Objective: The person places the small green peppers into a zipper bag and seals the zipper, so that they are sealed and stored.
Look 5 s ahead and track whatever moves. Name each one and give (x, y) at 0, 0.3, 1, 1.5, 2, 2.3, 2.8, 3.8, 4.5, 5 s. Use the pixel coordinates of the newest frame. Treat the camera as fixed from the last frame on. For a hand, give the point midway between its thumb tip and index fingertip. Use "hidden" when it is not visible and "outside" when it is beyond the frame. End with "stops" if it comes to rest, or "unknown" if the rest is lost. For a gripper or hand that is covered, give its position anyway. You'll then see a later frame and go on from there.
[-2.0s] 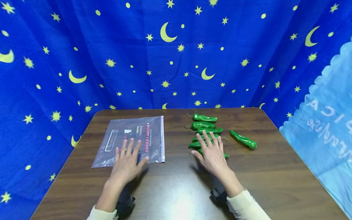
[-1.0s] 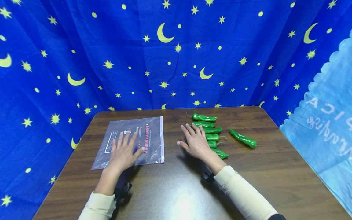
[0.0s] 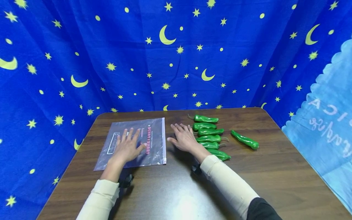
left hand: (140, 137) (140, 137) (142, 139) (142, 140) (143, 143) (143, 144) (144, 144) (149, 137) (161, 133) (163, 134)
right hand: (168, 132) (167, 133) (166, 137) (165, 139) (164, 139) (163, 139) (161, 139) stops

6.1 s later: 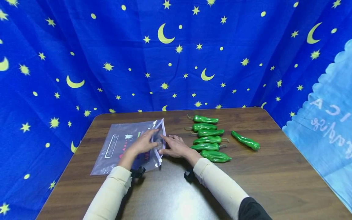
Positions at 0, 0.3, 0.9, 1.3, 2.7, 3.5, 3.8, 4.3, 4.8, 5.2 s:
left hand: (156, 136) (153, 136) (151, 136) (150, 136) (147, 137) stops
right hand: (159, 143) (159, 144) (158, 143) (163, 142) (209, 153) (220, 157) (220, 157) (219, 158) (219, 160) (215, 157)

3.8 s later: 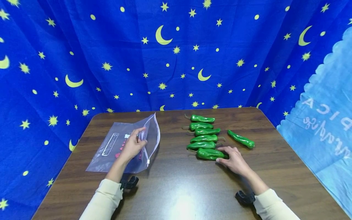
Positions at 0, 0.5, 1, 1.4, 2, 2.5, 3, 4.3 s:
green pepper: (211, 154) (211, 155) (211, 155) (208, 153) (194, 147) (183, 142) (175, 141) (162, 140)
right hand: (216, 155) (215, 156) (216, 158) (212, 155) (199, 149) (187, 144) (179, 142) (167, 140)

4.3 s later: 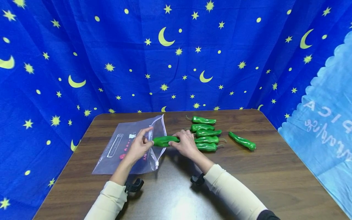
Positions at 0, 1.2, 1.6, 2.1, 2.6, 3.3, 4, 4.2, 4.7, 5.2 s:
green pepper: (164, 141) (159, 139) (157, 137) stops
green pepper: (205, 147) (205, 147) (205, 147) (205, 147) (205, 147) (205, 147) (204, 145) (204, 146) (203, 145) (197, 143)
right hand: (169, 141) (160, 140) (156, 139) (165, 139) (185, 140) (208, 144) (208, 148) (208, 150) (207, 149) (201, 148)

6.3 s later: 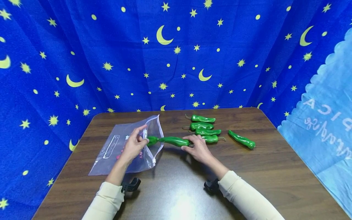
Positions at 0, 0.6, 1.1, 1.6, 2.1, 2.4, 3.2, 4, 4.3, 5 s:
green pepper: (174, 141) (169, 140) (168, 138) (162, 137) (159, 138) (156, 139) (154, 145) stops
right hand: (181, 144) (175, 142) (175, 140) (168, 139) (164, 140) (160, 141) (158, 141) (176, 139) (182, 138) (199, 135)

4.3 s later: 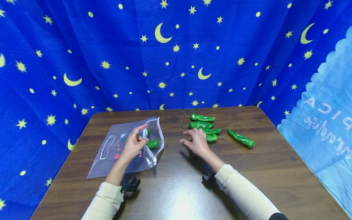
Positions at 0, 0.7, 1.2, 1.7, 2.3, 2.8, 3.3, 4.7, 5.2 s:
green pepper: (210, 138) (210, 138) (203, 139) (204, 140) (206, 141) (200, 140) (187, 142) (170, 143) (162, 142)
right hand: (181, 137) (198, 134) (206, 136) (208, 139) (210, 142) (204, 140) (191, 143) (174, 143) (168, 142)

